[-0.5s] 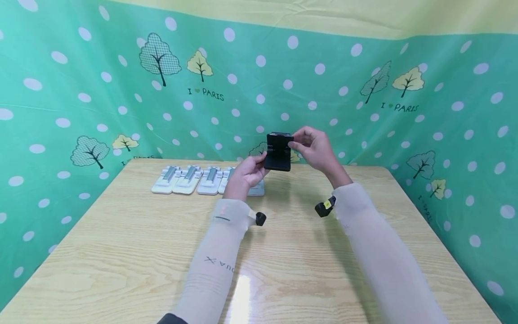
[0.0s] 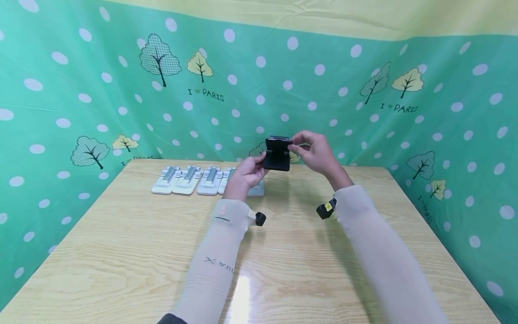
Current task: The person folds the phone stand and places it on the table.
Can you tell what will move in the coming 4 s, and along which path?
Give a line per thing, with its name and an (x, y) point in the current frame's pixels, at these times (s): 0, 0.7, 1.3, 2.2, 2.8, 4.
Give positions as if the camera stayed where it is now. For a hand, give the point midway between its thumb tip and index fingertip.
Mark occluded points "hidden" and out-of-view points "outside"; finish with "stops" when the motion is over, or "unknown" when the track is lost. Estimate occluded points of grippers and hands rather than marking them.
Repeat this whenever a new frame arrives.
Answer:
black folding phone stand: (278, 155) (275, 156) (276, 157) (276, 158) (277, 158) (279, 179)
left hand: (263, 153) (262, 152) (263, 153) (264, 153) (264, 154) (269, 172)
right hand: (287, 145) (285, 154) (286, 162) (282, 167) (283, 168) (294, 177)

